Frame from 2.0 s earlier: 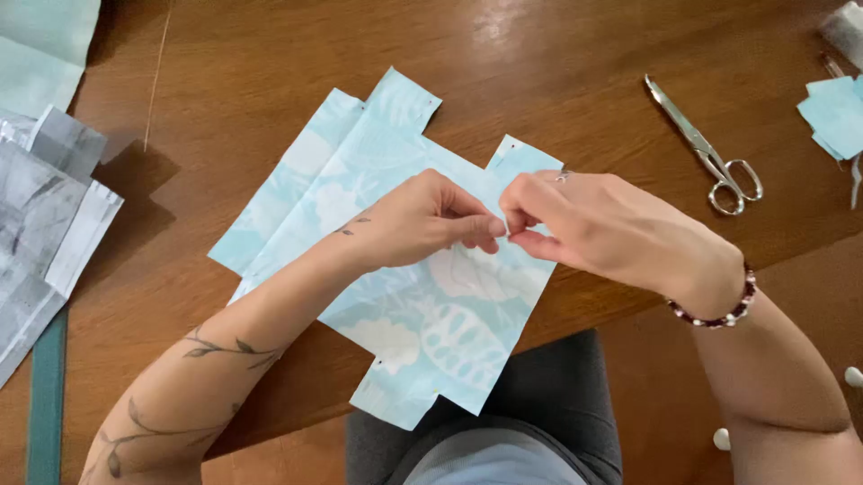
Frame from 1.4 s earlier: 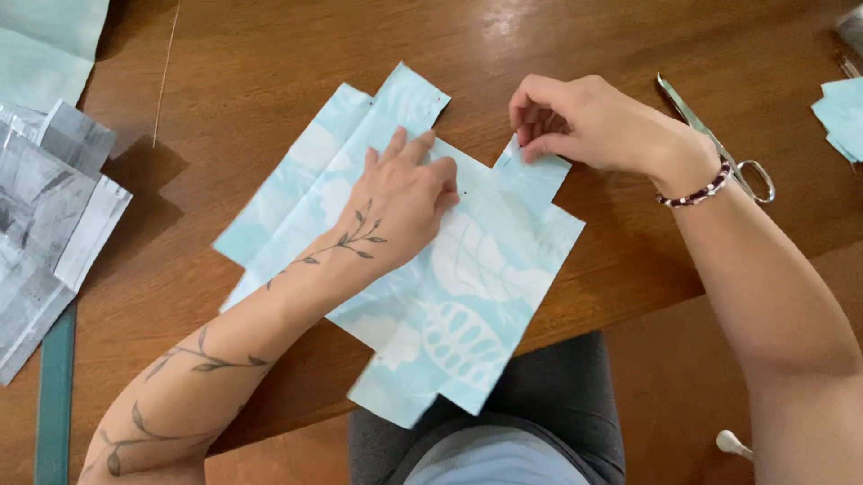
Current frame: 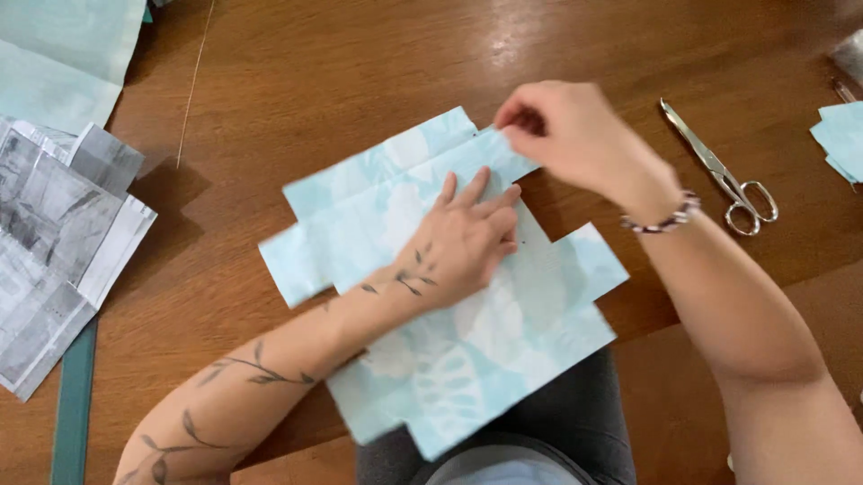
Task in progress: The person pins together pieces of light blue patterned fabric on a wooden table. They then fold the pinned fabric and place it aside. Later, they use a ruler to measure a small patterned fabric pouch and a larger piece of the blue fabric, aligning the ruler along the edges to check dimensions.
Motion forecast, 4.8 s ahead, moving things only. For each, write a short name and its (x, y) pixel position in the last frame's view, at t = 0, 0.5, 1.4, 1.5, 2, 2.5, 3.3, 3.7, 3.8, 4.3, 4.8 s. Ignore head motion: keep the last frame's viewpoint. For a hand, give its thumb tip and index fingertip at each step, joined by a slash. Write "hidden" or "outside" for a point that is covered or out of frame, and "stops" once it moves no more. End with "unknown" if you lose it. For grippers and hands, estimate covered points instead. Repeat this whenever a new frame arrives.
light blue leaf-patterned fabric piece with tabs: (442, 276) (442, 276) (442, 276) (442, 276) (442, 276) (442, 276) (442, 276) (396, 283) (402, 277) (425, 264) (425, 264)
left hand: (510, 245)/(500, 235) (466, 199)/(453, 194) (464, 189)/(450, 188) (461, 186)/(449, 184) (472, 160)/(470, 162) (492, 167)/(490, 171) (347, 353)/(329, 342) (338, 342)/(323, 325) (341, 337)/(317, 324) (335, 343)/(319, 340) (340, 375)/(331, 334)
right hand: (507, 134)/(497, 129) (467, 138)/(466, 130) (475, 140)/(496, 145) (493, 152)/(512, 154) (501, 156)/(501, 153) (526, 146)/(516, 134) (384, 350)/(378, 340) (350, 345)/(352, 326) (349, 344)/(349, 326) (361, 411)/(360, 407) (393, 371)/(378, 357)

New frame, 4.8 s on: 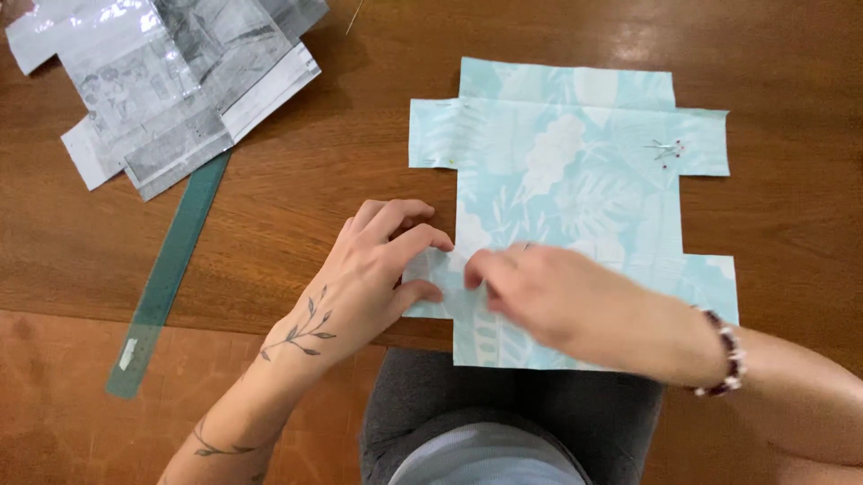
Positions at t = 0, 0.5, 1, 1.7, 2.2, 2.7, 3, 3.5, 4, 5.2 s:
bunch of sewing pins: (667, 151) (667, 151) (667, 151) (667, 151) (667, 151) (667, 151) (667, 151) (667, 151) (678, 150) (800, 161)
left hand: (434, 291)/(445, 248) (431, 190)/(424, 143) (428, 179)/(429, 151) (435, 169)/(432, 150) (428, 162)/(429, 147) (429, 163)/(429, 146) (429, 167)/(430, 148) (427, 162)/(431, 144) (427, 159)/(433, 138) (429, 157)/(431, 135)
right hand: (485, 308)/(473, 289) (441, 156)/(449, 149) (474, 170)/(472, 159) (461, 114)/(462, 104) (517, 179)/(511, 162) (506, 178)/(511, 168) (505, 182)/(517, 180) (685, 134)/(676, 136) (645, 170)/(665, 148) (809, 170)/(805, 166)

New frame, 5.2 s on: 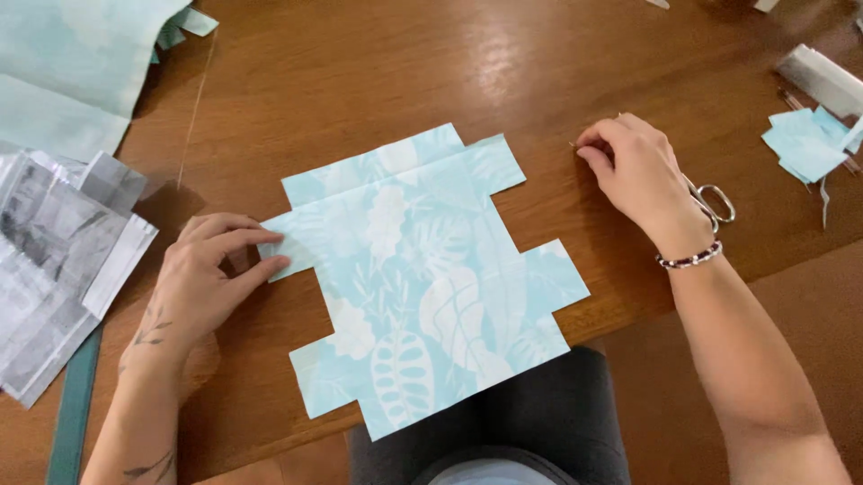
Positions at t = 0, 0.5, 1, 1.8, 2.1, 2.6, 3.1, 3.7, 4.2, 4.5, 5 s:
light blue leaf-patterned fabric piece with tabs: (415, 269) (421, 269) (436, 284) (449, 325) (455, 326) (453, 329) (480, 302) (461, 310) (459, 287) (453, 246) (465, 251)
left hand: (282, 260)/(280, 241) (314, 240)/(276, 191) (290, 291)/(303, 274) (264, 373)/(319, 354) (422, 298)/(411, 259) (514, 260)/(473, 259) (500, 226)/(494, 235) (457, 218)/(462, 199) (459, 203)/(468, 184) (465, 192)/(488, 162) (499, 275)/(482, 136)
right hand: (587, 149)/(584, 147) (491, 186)/(495, 140) (536, 203)/(525, 191) (613, 265)/(567, 281) (598, 253)/(579, 283) (640, 311)/(636, 307) (571, 269)/(577, 250) (558, 226)/(562, 195) (567, 193)/(565, 167) (601, 177)/(598, 171) (580, 172)/(577, 170)

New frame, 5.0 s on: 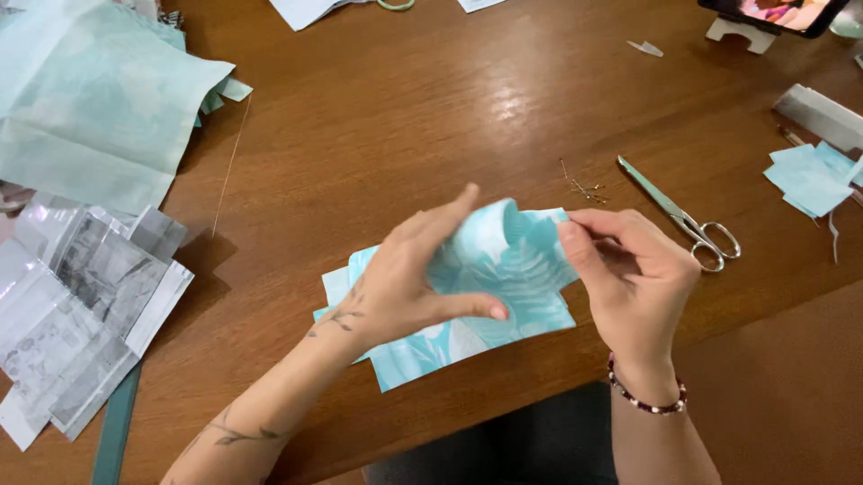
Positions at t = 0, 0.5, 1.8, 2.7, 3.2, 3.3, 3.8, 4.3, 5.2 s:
light blue leaf-patterned fabric piece with tabs: (465, 296) (421, 316) (431, 312) (469, 312) (430, 337) (418, 346) (328, 389) outside (26, 427)
left hand: (497, 320)/(478, 191) (520, 317)/(498, 246) (524, 332)/(513, 268) (494, 302)/(502, 265) (432, 300)/(429, 303) (421, 316)/(408, 323) (282, 399)/(280, 401) outside outside/(15, 397)
right hand: (568, 224)/(567, 222) (529, 277)/(528, 271) (532, 288)/(524, 286) (585, 229)/(580, 230) (560, 279)/(540, 228) (531, 298)/(523, 237) (386, 396)/(381, 370) (569, 311)/(573, 329) (600, 307)/(564, 327)

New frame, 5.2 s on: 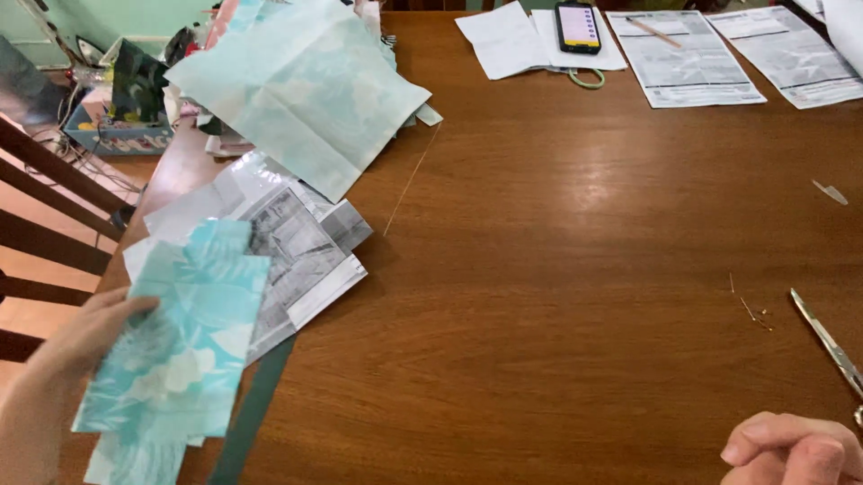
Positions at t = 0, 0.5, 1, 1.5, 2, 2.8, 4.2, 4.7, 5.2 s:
light blue leaf-patterned fabric piece with tabs: (175, 344) (280, 253) (226, 327) (226, 314) (355, 222) stops
gray printed paper pattern template: (276, 249) (254, 278) (252, 317) (294, 238) stops
left hand: (158, 300)/(166, 312) (208, 241)/(201, 241) (175, 289)/(168, 291) (172, 277)/(166, 232) (298, 168)/(273, 154) (718, 299)/(731, 258) (736, 316)/(735, 311) (730, 317)/(724, 311) (744, 305)/(730, 304)
right hand: (823, 444)/(753, 446) (821, 455)/outside (806, 451)/(860, 443) (789, 443)/(796, 435) (687, 426)/(681, 414) (833, 368)/(837, 347) (755, 357)/(809, 310) (821, 367)/(823, 354) (771, 341)/(778, 328)

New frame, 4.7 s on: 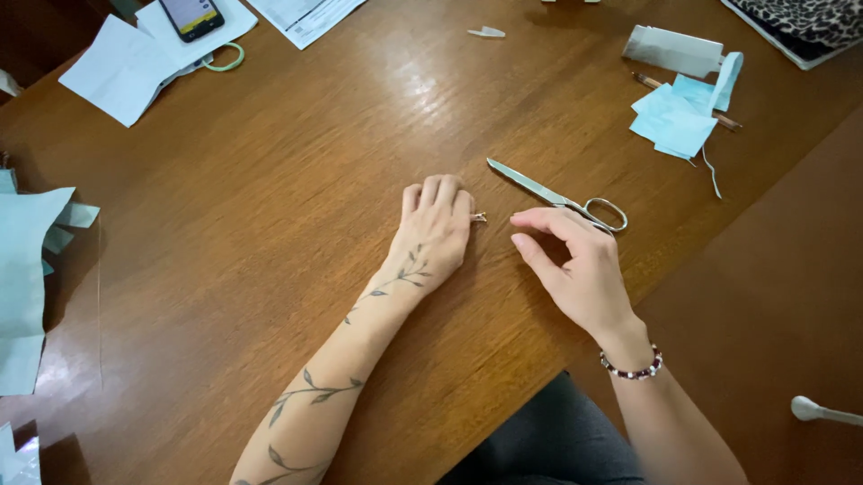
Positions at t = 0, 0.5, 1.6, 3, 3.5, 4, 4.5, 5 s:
bunch of sewing pins: (477, 217) (463, 200) (466, 223) hidden hidden hidden hidden hidden
translucent plastic pin case: (673, 51) (673, 51) (673, 51) (663, 45) (438, 132) (404, 167) (426, 160) (421, 151)
translucent plastic pin case lid: hidden hidden hidden hidden hidden hidden (430, 106) (555, 26)
left hand: (464, 219)/(459, 216) (459, 206)/(452, 211) (464, 222)/(471, 221) (470, 219)/(476, 216) (423, 195)/(401, 152) (414, 176)/(400, 148) (452, 188)/(435, 161) (427, 191)/(424, 168)
right hand: (515, 237)/(510, 225) (484, 232)/(487, 213) (471, 220)/(471, 225) (652, 57)/(653, 56) (454, 129)/(453, 134) (425, 173)/(430, 169) (405, 163)/(400, 154) (520, 51)/(525, 43)

